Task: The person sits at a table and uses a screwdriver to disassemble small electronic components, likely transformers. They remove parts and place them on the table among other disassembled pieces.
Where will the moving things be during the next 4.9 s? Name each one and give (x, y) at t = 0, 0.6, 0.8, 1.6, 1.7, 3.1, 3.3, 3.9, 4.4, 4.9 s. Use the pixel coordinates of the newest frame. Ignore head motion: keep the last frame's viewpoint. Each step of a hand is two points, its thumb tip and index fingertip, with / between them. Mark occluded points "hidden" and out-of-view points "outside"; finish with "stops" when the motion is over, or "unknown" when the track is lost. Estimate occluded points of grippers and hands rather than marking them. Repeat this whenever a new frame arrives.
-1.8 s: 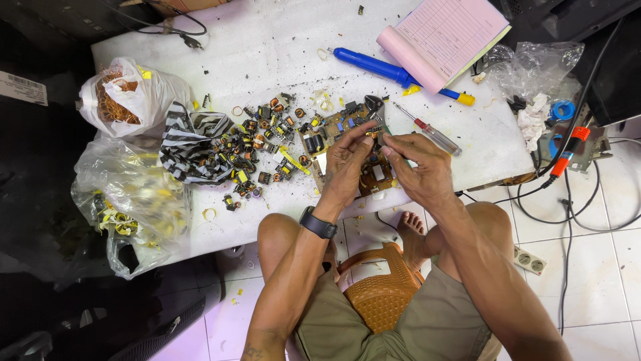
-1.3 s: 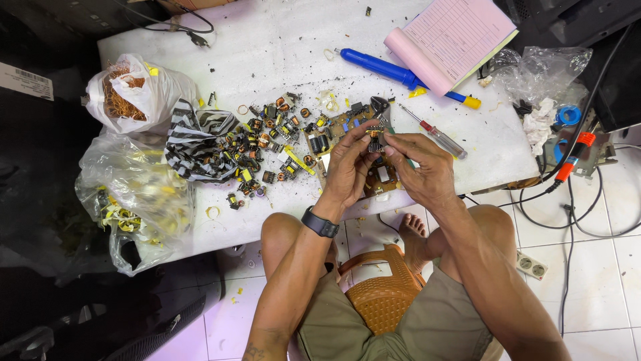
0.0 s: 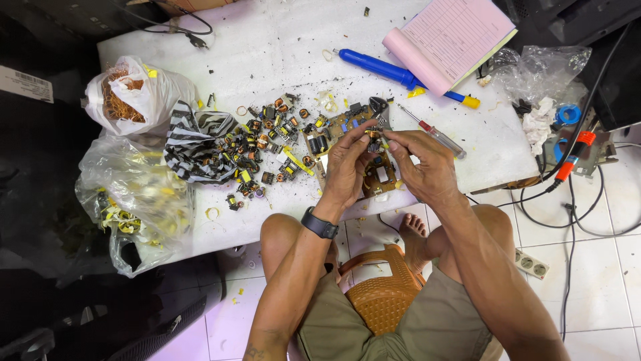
small transformer with copper winding: (375, 138) (374, 138) (376, 138) (387, 140) (386, 140) (375, 140) (375, 139) (373, 141) (381, 137) (371, 141)
left hand: (368, 138)/(371, 120) (372, 144)/(371, 123) (375, 143)/(375, 123) (384, 149)/(387, 127) (383, 147)/(385, 125) (373, 136)/(374, 130) (373, 135)/(374, 132) (363, 136)/(366, 134) (373, 139)/(373, 135) (364, 138)/(365, 134)
right hand: (389, 140)/(382, 132) (389, 142)/(381, 137) (390, 142)/(382, 138) (404, 143)/(399, 138) (403, 143)/(397, 138) (383, 142)/(385, 135) (380, 144)/(381, 136) (376, 149)/(380, 138) (385, 145)/(391, 129) (376, 148)/(374, 140)

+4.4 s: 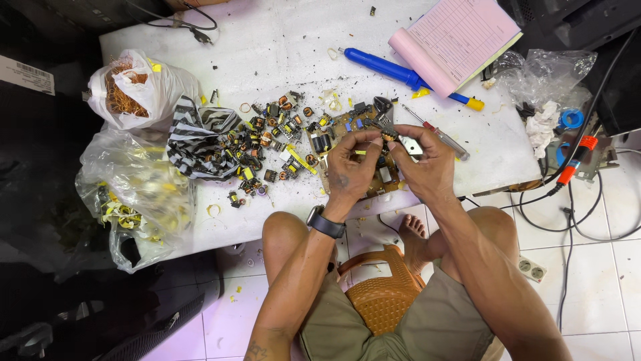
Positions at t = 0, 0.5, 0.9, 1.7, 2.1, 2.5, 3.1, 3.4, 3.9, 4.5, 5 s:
right hand: (391, 144)/(397, 129) (382, 147)/(381, 139) (389, 146)/(393, 131) (387, 144)/(387, 132) (384, 145)/(385, 132) (388, 147)/(387, 131) (399, 142)/(400, 124) (405, 134)/(400, 118) (402, 136)/(401, 129) stops

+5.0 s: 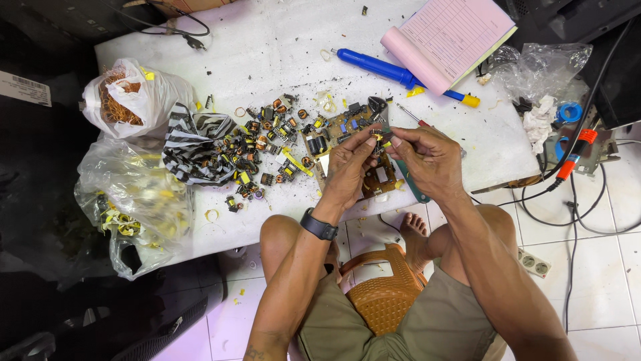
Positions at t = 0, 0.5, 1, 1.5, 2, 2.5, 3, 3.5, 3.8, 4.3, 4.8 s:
right hand: (395, 141)/(394, 131) (391, 143)/(390, 134) (397, 143)/(399, 133) (399, 141)/(400, 132) (394, 144)/(396, 136) (396, 143)/(396, 135) (390, 148)/(392, 139) (411, 127)/(414, 114) (398, 138)/(398, 129) (393, 140)/(393, 132) (409, 133)/(400, 132)

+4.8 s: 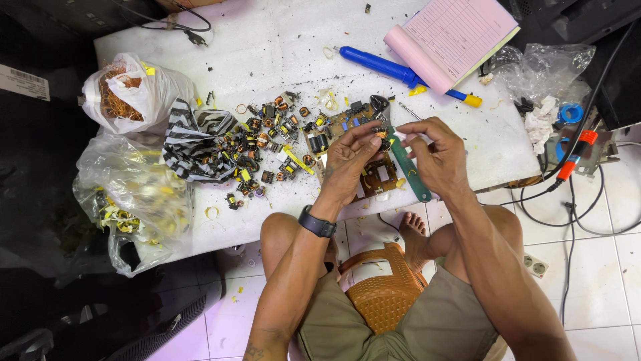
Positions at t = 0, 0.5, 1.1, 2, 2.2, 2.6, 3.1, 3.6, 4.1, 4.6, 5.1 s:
small transformer with copper winding: (384, 137) (387, 137) (389, 140) (378, 145) (381, 133) (388, 121) (392, 132) (383, 143) (387, 138) (398, 123) (390, 147)
dark ferrite core piece: hidden hidden hidden (420, 136) (417, 115) (414, 84) stops
left hand: (378, 139)/(376, 122) (382, 144)/(378, 127) (384, 144)/(386, 126) (369, 141)/(389, 132) (373, 140)/(381, 120) (382, 143)/(379, 108) (383, 139)/(381, 137) (351, 132)/(356, 135) (334, 129)/(340, 128) (352, 127)/(358, 135) (381, 157)/(373, 172)
right hand: (412, 132)/(404, 130) (392, 140)/(392, 135) (400, 133)/(397, 133) (408, 122)/(404, 123) (422, 116)/(412, 107) (388, 139)/(387, 113) (394, 145)/(395, 127) (391, 151)/(390, 138) (393, 137)/(392, 131) (401, 134)/(408, 127) (401, 146)/(392, 142)

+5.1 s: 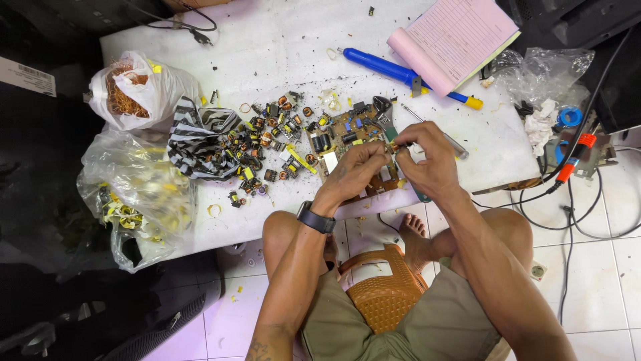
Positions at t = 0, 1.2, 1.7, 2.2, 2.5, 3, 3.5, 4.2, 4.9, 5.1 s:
small transformer with copper winding: (394, 146) (390, 137) (386, 162) (406, 143) (412, 121) (387, 161) (389, 139) (390, 137) (402, 129) (404, 134)
left hand: (385, 156)/(376, 171) (344, 126)/(348, 137) (325, 119)/(334, 128) (374, 139)/(380, 131) (397, 145)/(396, 127) (351, 121)/(361, 124) (370, 130)/(379, 132) (379, 131)/(385, 125) (389, 141)/(389, 139) (384, 141)/(384, 141)
right hand: (403, 145)/(396, 141) (387, 144)/(395, 136) (384, 172)/(382, 155) (417, 141)/(399, 134) (410, 131)/(419, 120) (383, 161)/(380, 153) (395, 143)/(392, 137) (399, 139)/(392, 143) (405, 132)/(409, 124) (394, 140)/(405, 122)

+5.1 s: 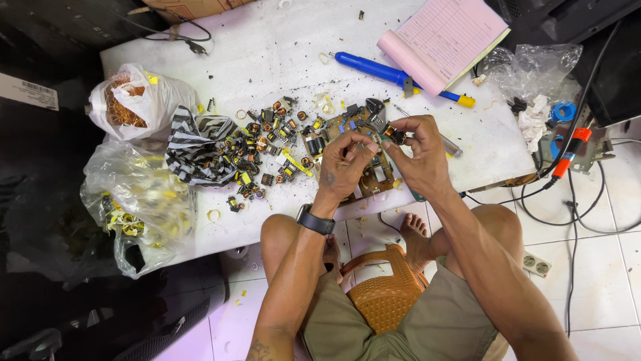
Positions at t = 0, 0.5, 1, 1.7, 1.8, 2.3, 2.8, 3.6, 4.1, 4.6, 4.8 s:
small transformer with copper winding: (395, 135) (369, 156) (393, 140) (380, 146) (392, 135) (375, 155) (391, 148) (379, 136) stops
left hand: (374, 143)/(374, 143) (338, 124)/(345, 133) (379, 149)/(381, 139) (372, 140)/(375, 129) (375, 140)/(377, 141) (365, 136)/(377, 123) (369, 142)/(387, 133) (337, 125)/(343, 127) (361, 134)/(354, 123) (369, 131)/(376, 122) (368, 133)/(372, 128)
right hand: (385, 142)/(395, 124) (374, 165)/(377, 155) (389, 146)/(395, 123) (384, 147)/(378, 150) (386, 140)/(393, 139) (378, 163)/(377, 143) (397, 154)/(398, 140) (382, 141)/(388, 131) (382, 136)/(389, 129) (388, 135)/(382, 123) (386, 141)/(385, 130)

